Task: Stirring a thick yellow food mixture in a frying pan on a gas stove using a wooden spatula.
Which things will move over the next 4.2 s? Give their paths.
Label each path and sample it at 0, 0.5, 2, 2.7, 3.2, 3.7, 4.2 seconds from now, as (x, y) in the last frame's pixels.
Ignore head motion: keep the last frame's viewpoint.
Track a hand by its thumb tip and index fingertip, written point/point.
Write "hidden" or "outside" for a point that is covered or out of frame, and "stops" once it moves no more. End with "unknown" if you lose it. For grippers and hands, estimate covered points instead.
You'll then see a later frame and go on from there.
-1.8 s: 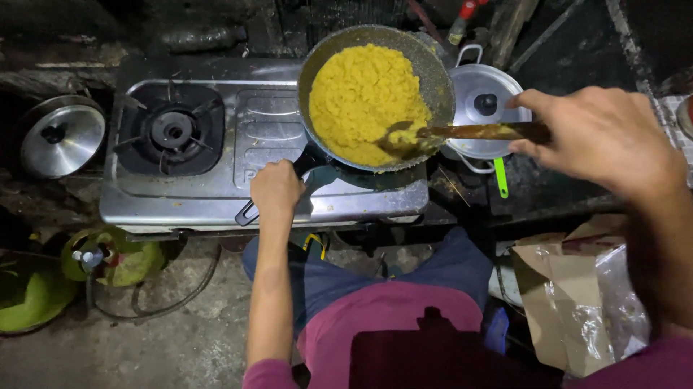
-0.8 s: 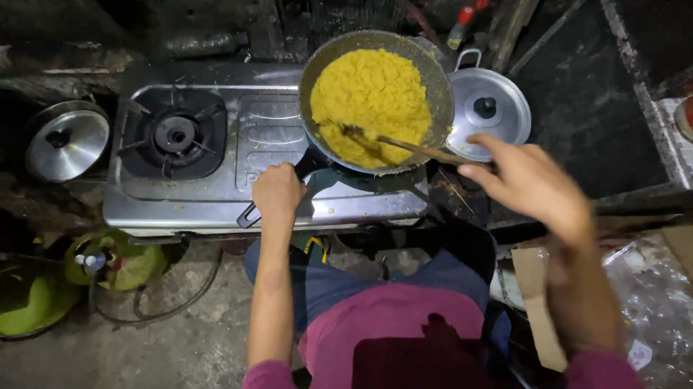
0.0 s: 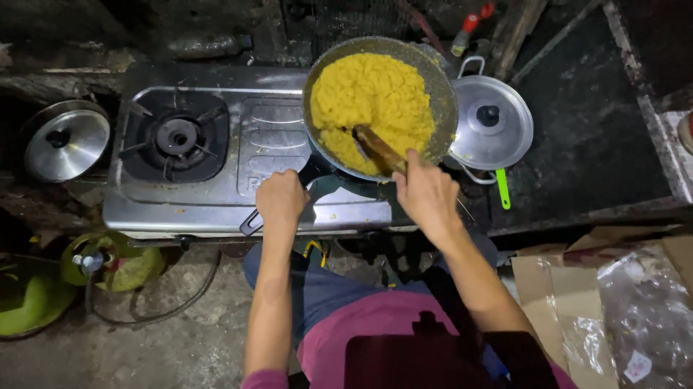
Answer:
wooden spatula: (386, 155) (422, 141) (468, 145) (402, 127) (460, 168) (415, 127) (459, 145)
right hand: (396, 180)/(405, 160) (490, 164)/(489, 149) (511, 172)/(535, 123) (430, 147)/(445, 112) (521, 195)/(521, 153) (446, 155)/(446, 133) (521, 176)/(521, 135)

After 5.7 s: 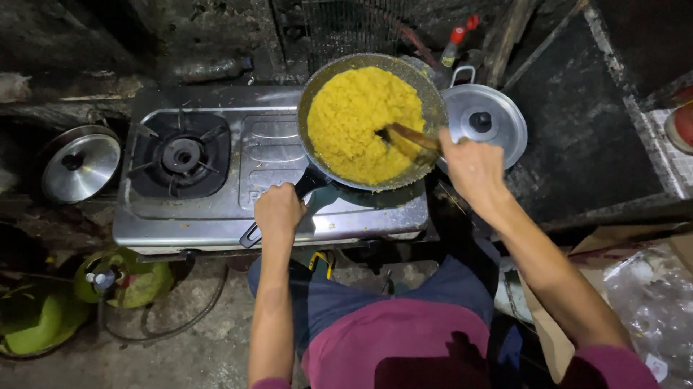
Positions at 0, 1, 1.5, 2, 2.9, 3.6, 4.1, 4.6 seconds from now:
wooden spatula: (414, 137) (462, 151) (460, 135) (437, 154) (462, 106) (447, 65) (365, 62) hidden
right hand: (456, 157)/(446, 138) (511, 188)/(505, 179) (511, 202)/(515, 171) (499, 202)/(493, 178) (530, 131)/(531, 133) (547, 53)/(524, 31) outside unknown

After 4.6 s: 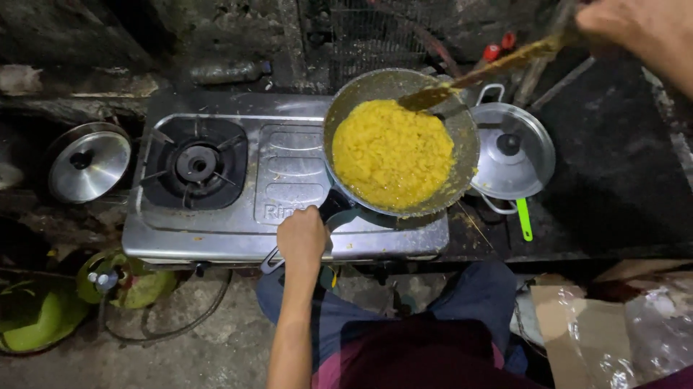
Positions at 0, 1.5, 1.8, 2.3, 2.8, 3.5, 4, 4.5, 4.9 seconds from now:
wooden spatula: hidden (503, 176) (536, 128) (474, 198) (480, 217) (455, 212) (426, 219) (399, 208) (426, 199)

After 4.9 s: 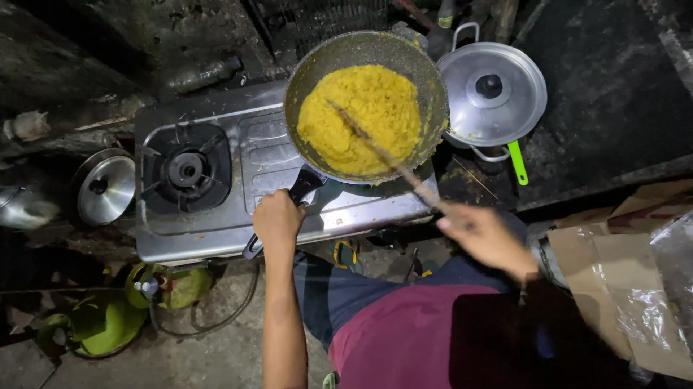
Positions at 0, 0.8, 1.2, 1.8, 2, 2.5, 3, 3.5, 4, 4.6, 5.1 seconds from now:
wooden spatula: (390, 160) (467, 128) (464, 104) (459, 81) (459, 111) (458, 121) (426, 143) (427, 144) (420, 140) (422, 152) (432, 141)
right hand: (445, 220)/(439, 209) (559, 99)/(566, 107) (544, 95)/(560, 111) (521, 64)/(528, 77) (524, 105)/(551, 115) (494, 125)/(538, 111) (463, 168)/(464, 139) (461, 172)/(469, 145) (457, 175)/(467, 153) (457, 192)/(473, 167) (493, 163)/(498, 150)

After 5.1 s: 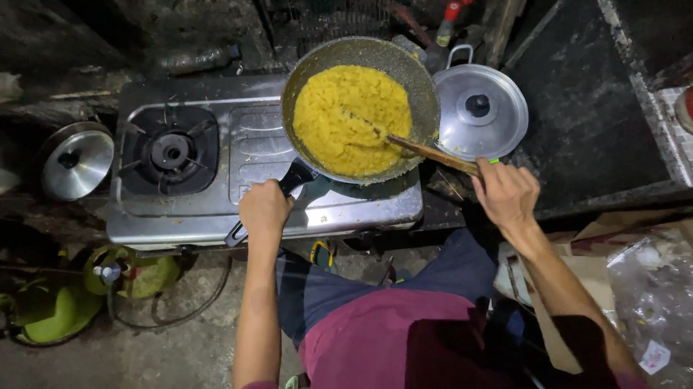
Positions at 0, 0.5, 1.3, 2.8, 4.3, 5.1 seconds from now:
wooden spatula: (420, 149) (466, 124) (430, 100) (418, 139) stops
right hand: (475, 176)/(480, 163) (520, 152)/(544, 142) (473, 116)/(482, 105) (482, 174)/(488, 170) (481, 180)/(487, 173) (481, 180)/(486, 173)

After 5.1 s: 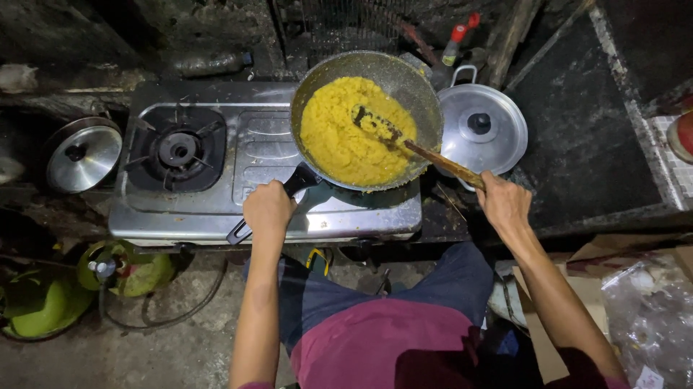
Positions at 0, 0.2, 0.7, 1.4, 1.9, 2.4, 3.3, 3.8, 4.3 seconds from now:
wooden spatula: (419, 151) (415, 153) (416, 151) (442, 122) (465, 119) (429, 153) (412, 147) (435, 140) (463, 140)
right hand: (480, 192)/(485, 186) (477, 195)/(482, 187) (476, 193)/(481, 186) (501, 175)/(509, 166) (535, 122)/(536, 128) (473, 168)/(483, 162) (454, 194)/(464, 205) (491, 172)/(505, 166) (528, 132)/(543, 136)

